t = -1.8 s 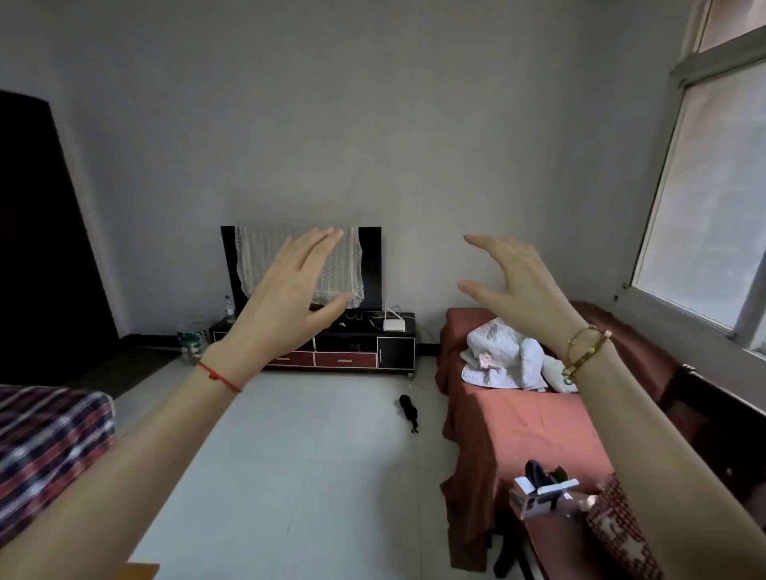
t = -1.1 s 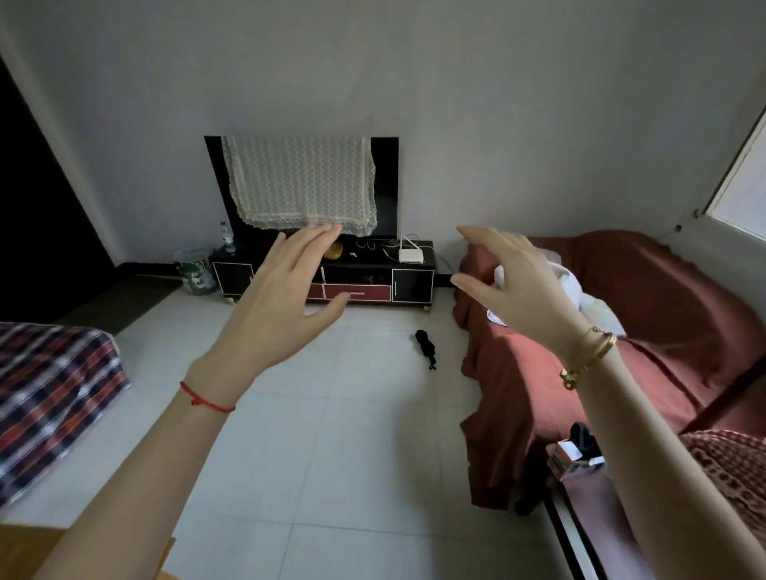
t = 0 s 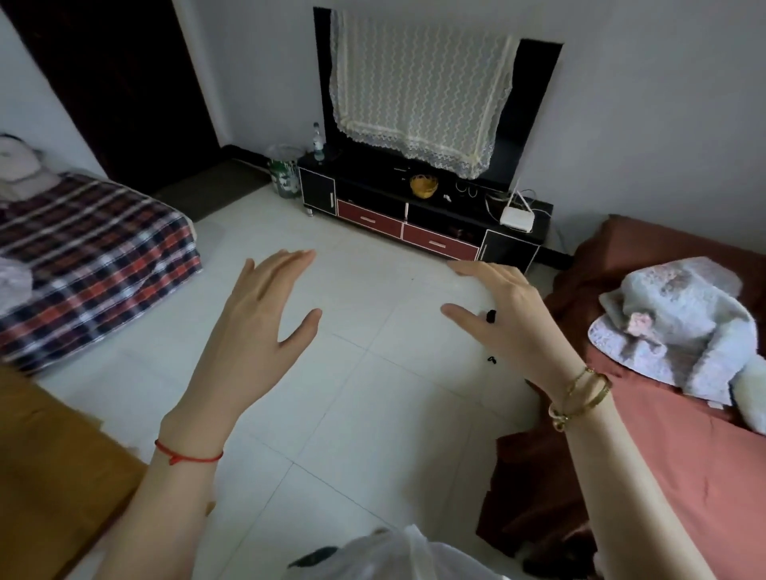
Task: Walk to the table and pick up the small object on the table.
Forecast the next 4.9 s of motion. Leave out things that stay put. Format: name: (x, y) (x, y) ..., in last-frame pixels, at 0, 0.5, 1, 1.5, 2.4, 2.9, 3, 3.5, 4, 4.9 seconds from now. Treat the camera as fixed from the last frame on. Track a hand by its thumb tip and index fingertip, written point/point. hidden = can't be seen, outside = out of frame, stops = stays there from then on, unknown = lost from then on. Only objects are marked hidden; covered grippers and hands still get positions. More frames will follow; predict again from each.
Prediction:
left hand: (317, 310)/(309, 254) (274, 289)/(255, 246) (207, 217)/(184, 185) (132, 214)/(102, 188) (35, 244)/outside (13, 279)/outside outside outside outside outside
right hand: (444, 305)/(450, 263) (378, 271)/(374, 241) (293, 202)/(288, 181) (199, 191)/(188, 176) (57, 206)/(35, 206) (11, 241)/outside outside outside outside outside

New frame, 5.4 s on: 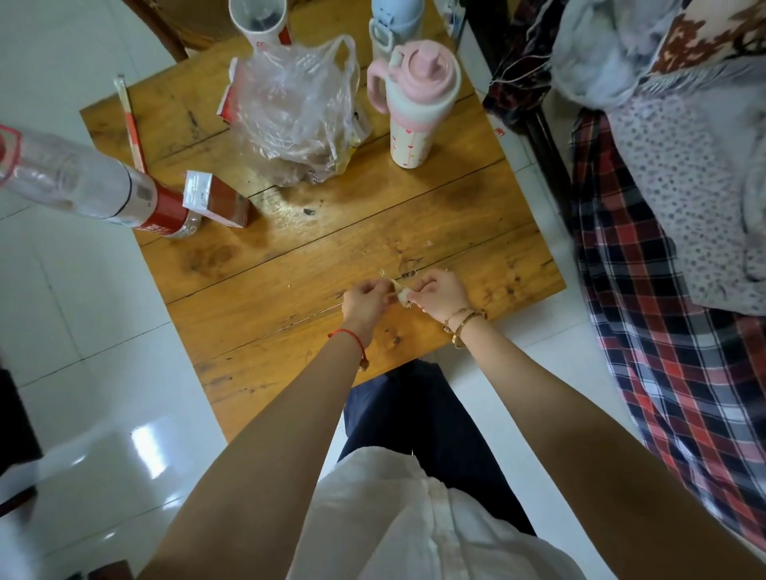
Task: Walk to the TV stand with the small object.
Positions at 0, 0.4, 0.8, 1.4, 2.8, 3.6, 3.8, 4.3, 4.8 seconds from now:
small brass key with pale head: (401, 292) (407, 292) (439, 340) (619, 416) outside outside outside outside outside
left hand: (387, 283)/(392, 287) (395, 280)/(400, 287) (414, 325)/(417, 329) (590, 392)/(585, 395) outside outside outside outside outside
right hand: (407, 294)/(415, 294) (420, 296)/(421, 293) (462, 336)/(457, 335) (652, 433)/(620, 410) outside outside outside outside outside

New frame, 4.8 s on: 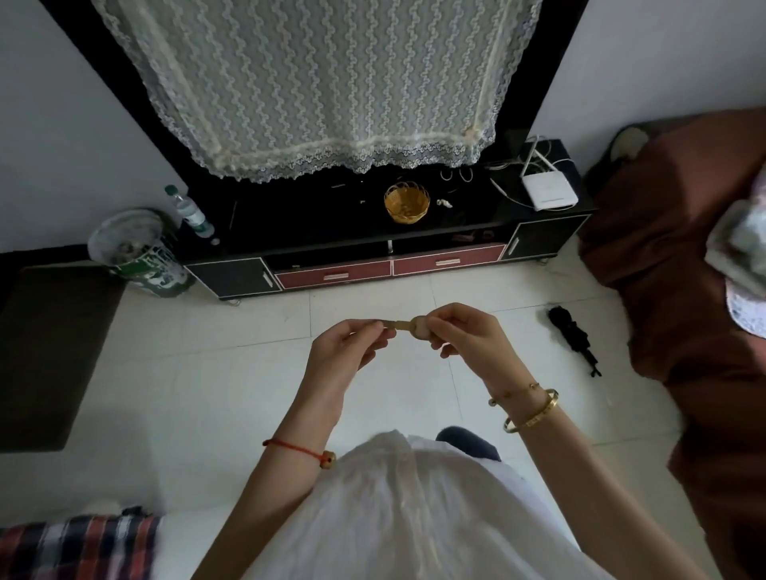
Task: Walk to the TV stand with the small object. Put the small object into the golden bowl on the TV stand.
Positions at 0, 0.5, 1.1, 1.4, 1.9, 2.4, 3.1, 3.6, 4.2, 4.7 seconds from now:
small brass key with pale head: (407, 325) (399, 242) (406, 146) (411, 135) (410, 144) (408, 185) (406, 202) stops
left hand: (376, 325)/(384, 325) (374, 244)/(382, 245) (384, 149)/(391, 152) (391, 139)/(397, 144) (393, 142)/(401, 150) (389, 178)/(401, 179) (390, 194)/(398, 206) (393, 189)/(398, 199) (387, 154)/(385, 155) (378, 119)/(373, 114)
right hand: (429, 322)/(423, 326) (419, 241)/(414, 243) (418, 141)/(416, 142) (422, 130)/(421, 130) (420, 145)/(419, 142) (417, 188)/(415, 191) (417, 187)/(415, 206) (419, 189)/(417, 206) (405, 156)/(406, 160) (408, 115)/(410, 112)

